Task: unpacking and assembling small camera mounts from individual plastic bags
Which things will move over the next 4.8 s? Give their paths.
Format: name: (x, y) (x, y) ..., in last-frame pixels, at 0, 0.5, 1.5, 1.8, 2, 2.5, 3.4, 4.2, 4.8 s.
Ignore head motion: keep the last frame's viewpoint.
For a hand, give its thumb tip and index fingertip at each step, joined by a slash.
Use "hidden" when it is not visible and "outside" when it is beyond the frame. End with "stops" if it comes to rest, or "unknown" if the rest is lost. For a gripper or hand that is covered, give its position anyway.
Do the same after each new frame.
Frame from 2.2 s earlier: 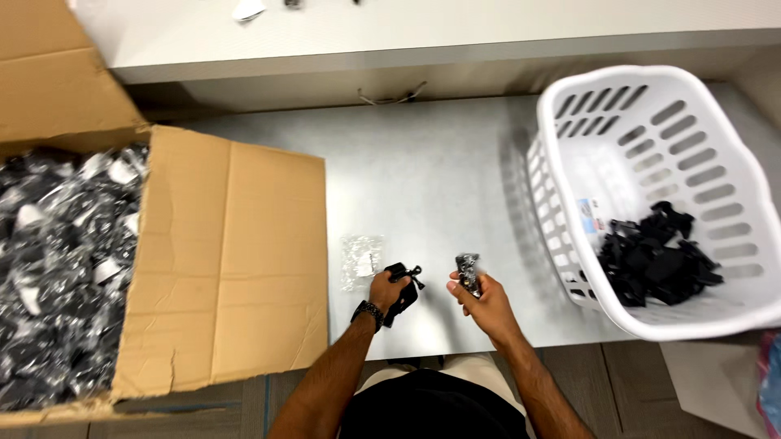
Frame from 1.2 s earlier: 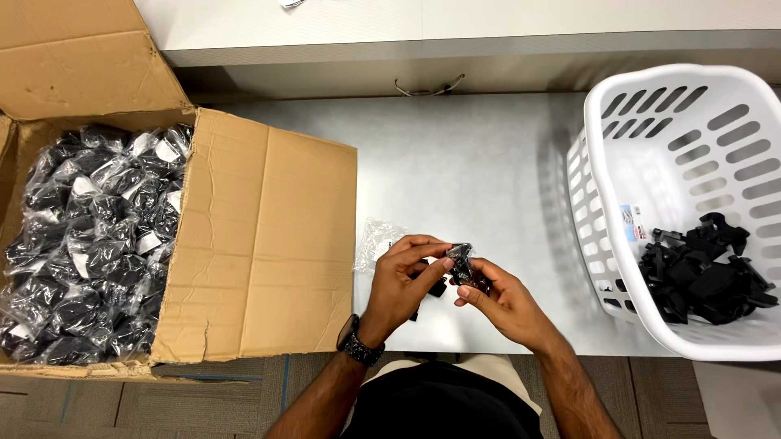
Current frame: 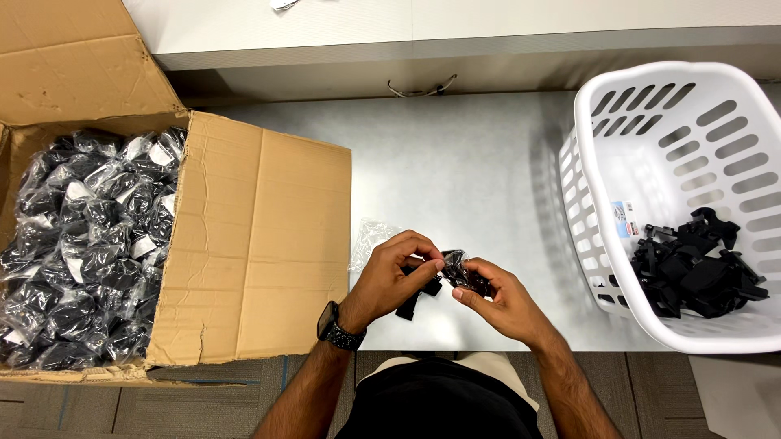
black phone clamp: (463, 273) (466, 276) (464, 271) (464, 277) (464, 277) (455, 276) (450, 244) (442, 252) (449, 248)
narrow clear plastic bag: (461, 271) (464, 274) (463, 270) (462, 274) (461, 275) (455, 274) (455, 242) (452, 251) (453, 248)
left hand: (440, 265)/(440, 259) (448, 276)/(445, 266) (441, 258)/(437, 256) (438, 255)/(435, 254) (434, 252)/(431, 252) (436, 251)/(432, 245) (439, 277)/(440, 244) (424, 270)/(427, 239) (419, 257)/(417, 248)
right hand: (454, 291)/(453, 277) (454, 295)/(454, 282) (457, 294)/(460, 263) (474, 269)/(468, 255) (471, 263)/(466, 255) (470, 254)/(468, 255) (501, 246)/(496, 237) (500, 249)/(491, 257) (493, 260)/(490, 256)

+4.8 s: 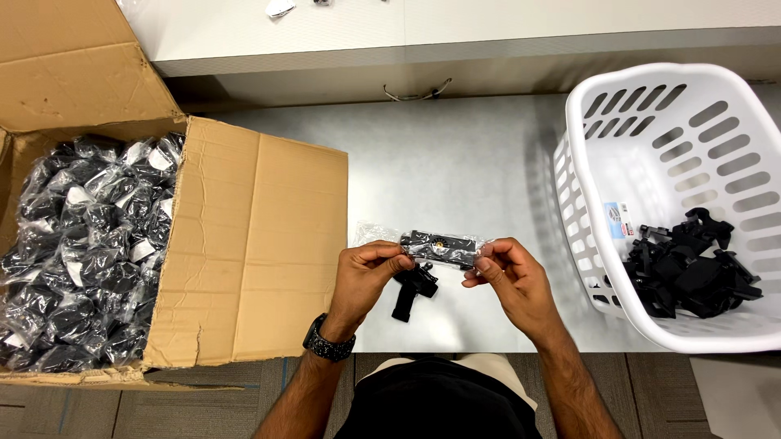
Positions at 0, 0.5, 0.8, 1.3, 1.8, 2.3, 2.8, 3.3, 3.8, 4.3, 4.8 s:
black phone clamp: (439, 249) (442, 251) (448, 251) (452, 260) (447, 255) (449, 243) (439, 244) (456, 253) (453, 265) (463, 279) (460, 282)
narrow clear plastic bag: (443, 249) (447, 253) (448, 251) (452, 260) (448, 255) (451, 243) (444, 244) (456, 253) (460, 258) (463, 276) (462, 277)
left hand: (410, 258)/(408, 249) (395, 246)/(402, 248) (398, 246)/(402, 249) (407, 252)/(408, 247) (400, 244)/(404, 242) (395, 235)/(401, 237) (384, 231)/(390, 235) (427, 247)/(426, 234) (468, 257)/(460, 249) (461, 249)/(462, 249) (469, 253)/(466, 251)
right hand: (483, 260)/(480, 257) (487, 262)/(487, 265) (496, 259)/(496, 262) (504, 249)/(495, 257) (501, 247)/(498, 255) (509, 234)/(500, 244) (497, 246)/(499, 238) (481, 252)/(480, 239) (476, 255)/(473, 244) stops

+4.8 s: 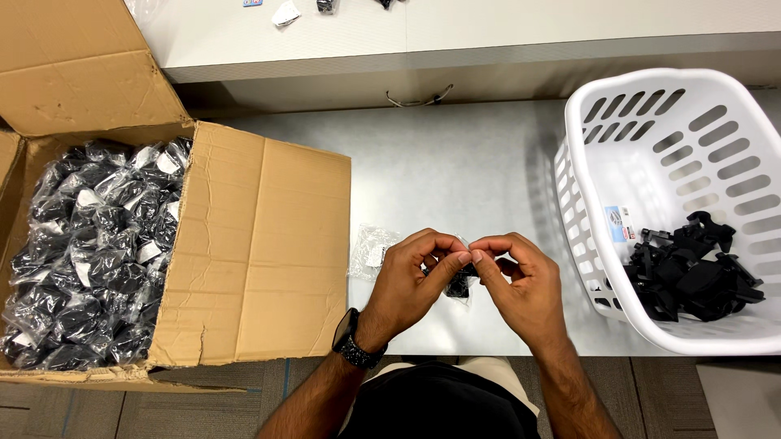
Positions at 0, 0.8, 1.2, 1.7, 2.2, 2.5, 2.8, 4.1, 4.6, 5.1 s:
black phone clamp: (459, 280) (459, 278) (450, 276) (455, 303) (445, 290) (453, 277) (458, 269) (431, 261) (432, 262) (439, 255)
narrow clear plastic bag: (460, 276) (459, 275) (450, 270) (455, 295) (445, 285) (453, 277) (458, 269) (442, 262) (439, 262) (439, 257)
left hand: (467, 252)/(464, 250) (454, 247)/(453, 256) (450, 247)/(445, 266) (448, 247)/(443, 261) (423, 237)/(422, 248) (421, 232)/(419, 242) (422, 238)/(421, 245) (444, 275)/(441, 241) (445, 272)/(443, 242) (409, 246)/(408, 219)
right hand: (475, 252)/(472, 248) (474, 262)/(470, 245) (460, 263)/(455, 258) (458, 264)/(456, 270) (469, 260)/(468, 264) (479, 253)/(477, 254) (489, 249)/(487, 249) (472, 273)/(462, 268) (454, 278)/(450, 239) (466, 276)/(468, 243)

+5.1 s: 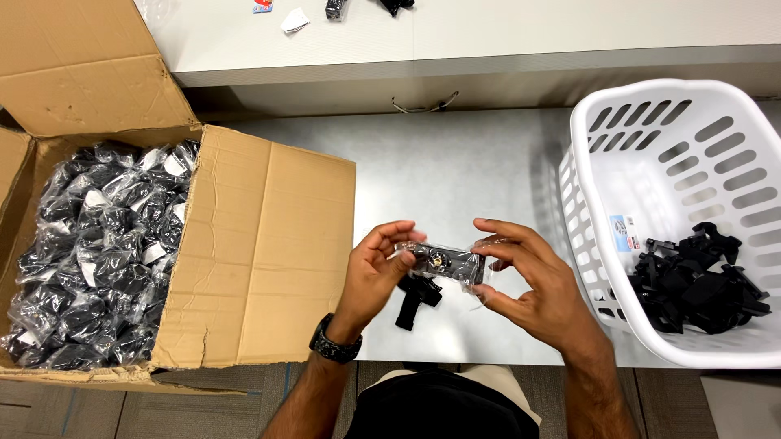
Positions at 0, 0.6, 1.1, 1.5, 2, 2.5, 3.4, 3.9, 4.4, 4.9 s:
black phone clamp: (444, 262) (451, 267) (455, 272) (455, 262) (452, 261) (455, 259) (508, 245) (518, 258) (509, 249) (509, 243)
narrow clear plastic bag: (444, 263) (451, 269) (454, 274) (451, 263) (448, 263) (443, 258) (430, 257) (416, 256) (424, 244) (429, 251)
left hand: (414, 252)/(413, 225) (408, 250)/(407, 251) (400, 255)/(400, 254) (395, 244)/(402, 237) (404, 250)/(404, 252) (399, 242)/(395, 245) (382, 251)/(386, 255) (374, 253)/(378, 256) (375, 250)/(376, 252) (387, 246)/(389, 251)
right hand: (471, 284)/(474, 250) (474, 290)/(477, 253) (484, 292)/(485, 253) (482, 289)/(485, 249) (481, 289)/(485, 250) (484, 284)/(488, 247) (535, 256)/(535, 228) (535, 229)/(511, 215) (474, 245)/(492, 234) (469, 238)/(498, 232)

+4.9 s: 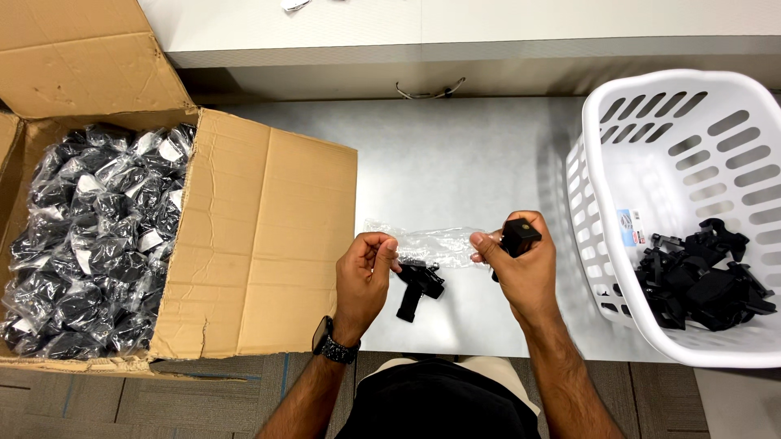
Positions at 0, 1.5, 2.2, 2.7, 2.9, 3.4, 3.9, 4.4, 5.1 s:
black phone clamp: (516, 240) (545, 260) (486, 241) (529, 250) (534, 255) (516, 265) (539, 266) (519, 273) (478, 267)
narrow clear plastic bag: (433, 246) (474, 247) (434, 239) (465, 234) (461, 238) (454, 249) (469, 246) (460, 258) (448, 260)
wide clear plastic bag with label: (376, 237) (382, 258) (404, 239) (410, 240) (412, 240) (411, 222) (424, 217) (427, 225) (434, 240)
left hand: (390, 241)/(392, 246) (388, 236)/(376, 244) (399, 249)/(402, 250) (412, 246)/(415, 253) (418, 242)/(414, 258) (409, 250)/(411, 247) (409, 241)/(411, 248) (408, 249)/(439, 222) (424, 267)/(433, 229)
right hand: (475, 234)/(505, 228) (509, 247)/(536, 250) (457, 237)/(482, 233) (500, 239)/(522, 238) (498, 241)/(522, 241) (482, 255)/(507, 251) (504, 253)/(528, 252) (486, 267)/(507, 262) (452, 269)/(468, 261)

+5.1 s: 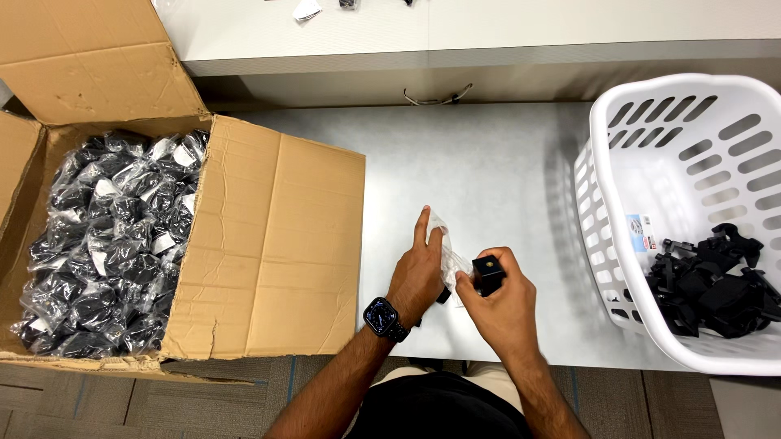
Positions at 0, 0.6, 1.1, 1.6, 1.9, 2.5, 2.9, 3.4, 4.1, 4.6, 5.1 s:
black phone clamp: (488, 273) (469, 252) (487, 248) (498, 244) (488, 256) (496, 251) (498, 247) (494, 242) (494, 245) (499, 249) (503, 248)
wide clear plastic bag with label: (444, 246) (454, 234) (463, 244) (470, 252) (458, 279) (450, 283) (449, 284) (451, 282) (454, 291) (454, 300) (454, 302)
left hand: (434, 273)/(443, 235) (448, 272)/(460, 236) (449, 270)/(461, 226) (467, 281)/(484, 252) (469, 266)/(464, 230) (452, 236)/(454, 241) (451, 229)/(454, 233) (458, 237)/(455, 243) (459, 248)/(459, 251) (453, 244)/(458, 248) (460, 250)/(461, 252)
right hand: (462, 275)/(477, 267) (459, 257)/(471, 247) (457, 252)/(482, 240) (469, 253)/(488, 239) (456, 274)/(469, 251) (463, 265)/(483, 254) (458, 261)/(478, 249) (460, 256)/(480, 243) (464, 259)/(479, 246) (468, 264)/(480, 252) (469, 261)/(486, 250)

